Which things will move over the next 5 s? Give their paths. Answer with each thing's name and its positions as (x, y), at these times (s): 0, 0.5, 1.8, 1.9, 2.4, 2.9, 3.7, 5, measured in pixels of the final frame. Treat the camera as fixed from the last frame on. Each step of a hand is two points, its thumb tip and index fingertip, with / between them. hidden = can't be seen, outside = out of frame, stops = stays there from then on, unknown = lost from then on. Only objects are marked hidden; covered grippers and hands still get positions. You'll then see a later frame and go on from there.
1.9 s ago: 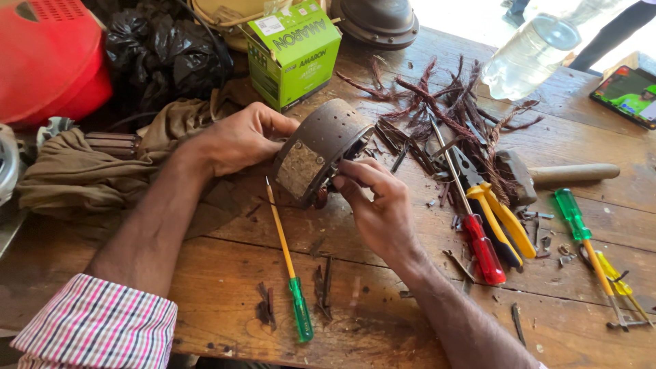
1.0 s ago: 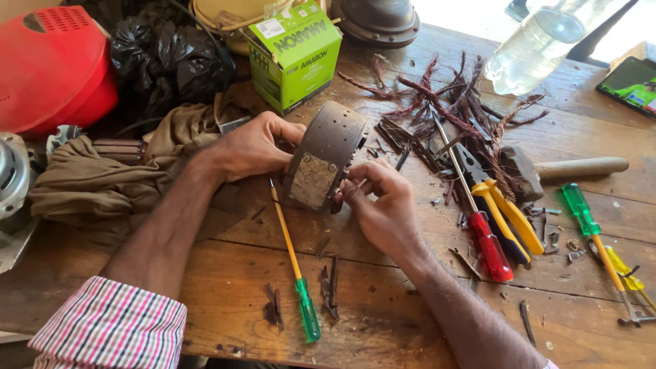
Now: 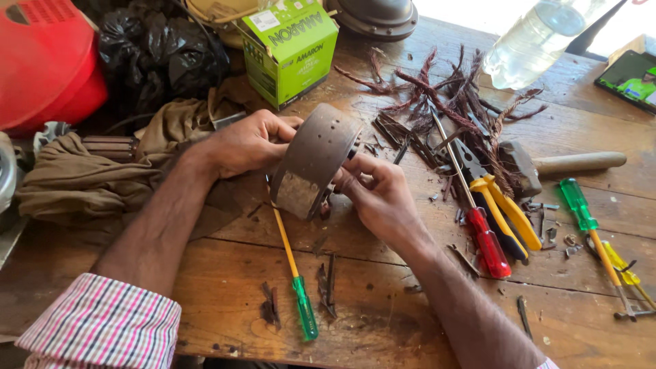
round metal motor stator housing: (315, 161) (318, 160) (329, 153) (327, 156) (327, 163) (329, 160) stops
left hand: (308, 153)/(320, 159) (314, 154)/(326, 153) (322, 156)/(330, 141) (321, 157)/(322, 147) (317, 157)/(316, 152) (322, 151)/(313, 146) (321, 150)/(315, 147) (321, 166)/(339, 153)
right hand: (332, 174)/(323, 167) (334, 187)/(326, 178) (359, 176)/(365, 169) (357, 179)/(363, 171) (355, 189)/(360, 176) (354, 181)/(362, 179) stops

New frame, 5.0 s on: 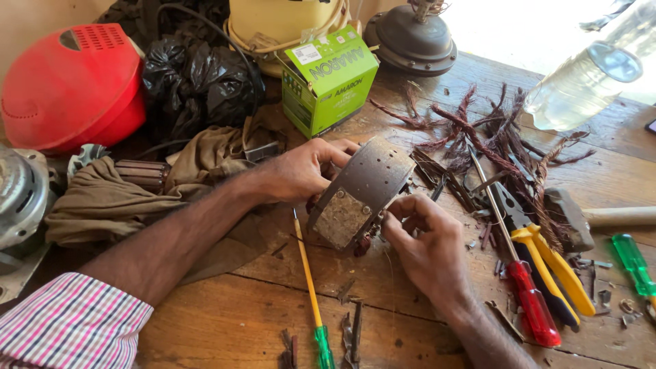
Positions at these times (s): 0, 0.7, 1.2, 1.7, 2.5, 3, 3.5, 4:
left hand: (350, 201)/(369, 188) (348, 202)/(361, 195) (349, 206)/(364, 199) (351, 206)/(366, 197) (351, 168)/(353, 176) (350, 156)/(350, 175) (351, 169)/(357, 186) (350, 170)/(357, 168)
right hand: (387, 220)/(389, 213) (388, 220)/(390, 212) (383, 222)/(385, 215) (385, 220)/(387, 209) (385, 224)/(387, 213) (391, 215)/(390, 206) (375, 235)/(379, 214) (375, 232)/(382, 199)

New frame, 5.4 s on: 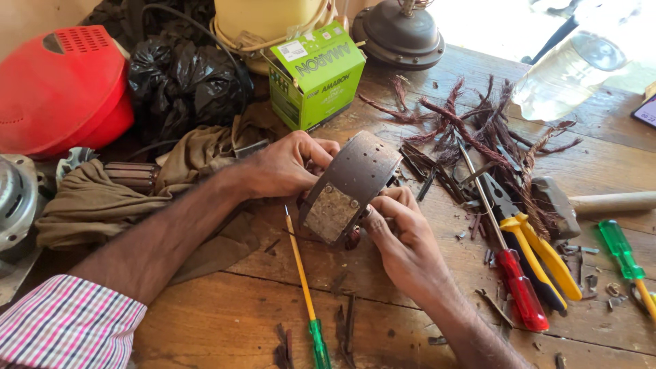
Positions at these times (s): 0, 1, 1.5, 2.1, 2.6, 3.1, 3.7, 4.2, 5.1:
left hand: (334, 195)/(349, 189) (338, 192)/(365, 171) (333, 199)/(355, 186) (337, 173)/(345, 184) (336, 185)/(352, 147) (338, 193)/(359, 149) (338, 191)/(360, 151) (340, 184)/(358, 155) (323, 172)/(330, 170)
right hand: (365, 213)/(360, 211) (359, 212)/(355, 238) (362, 224)/(358, 213) (385, 215)/(381, 204) (372, 218)/(375, 212) (373, 216)/(374, 215) (374, 216)/(377, 208) (375, 218)/(374, 211) (367, 214)/(376, 201)

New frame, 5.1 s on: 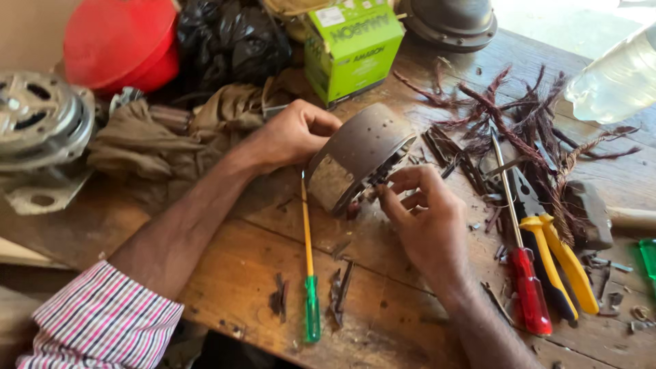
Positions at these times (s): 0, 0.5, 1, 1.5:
left hand: (346, 143)/(353, 143) (342, 148)/(345, 149) (347, 146)/(348, 149) (353, 151)/(357, 158)

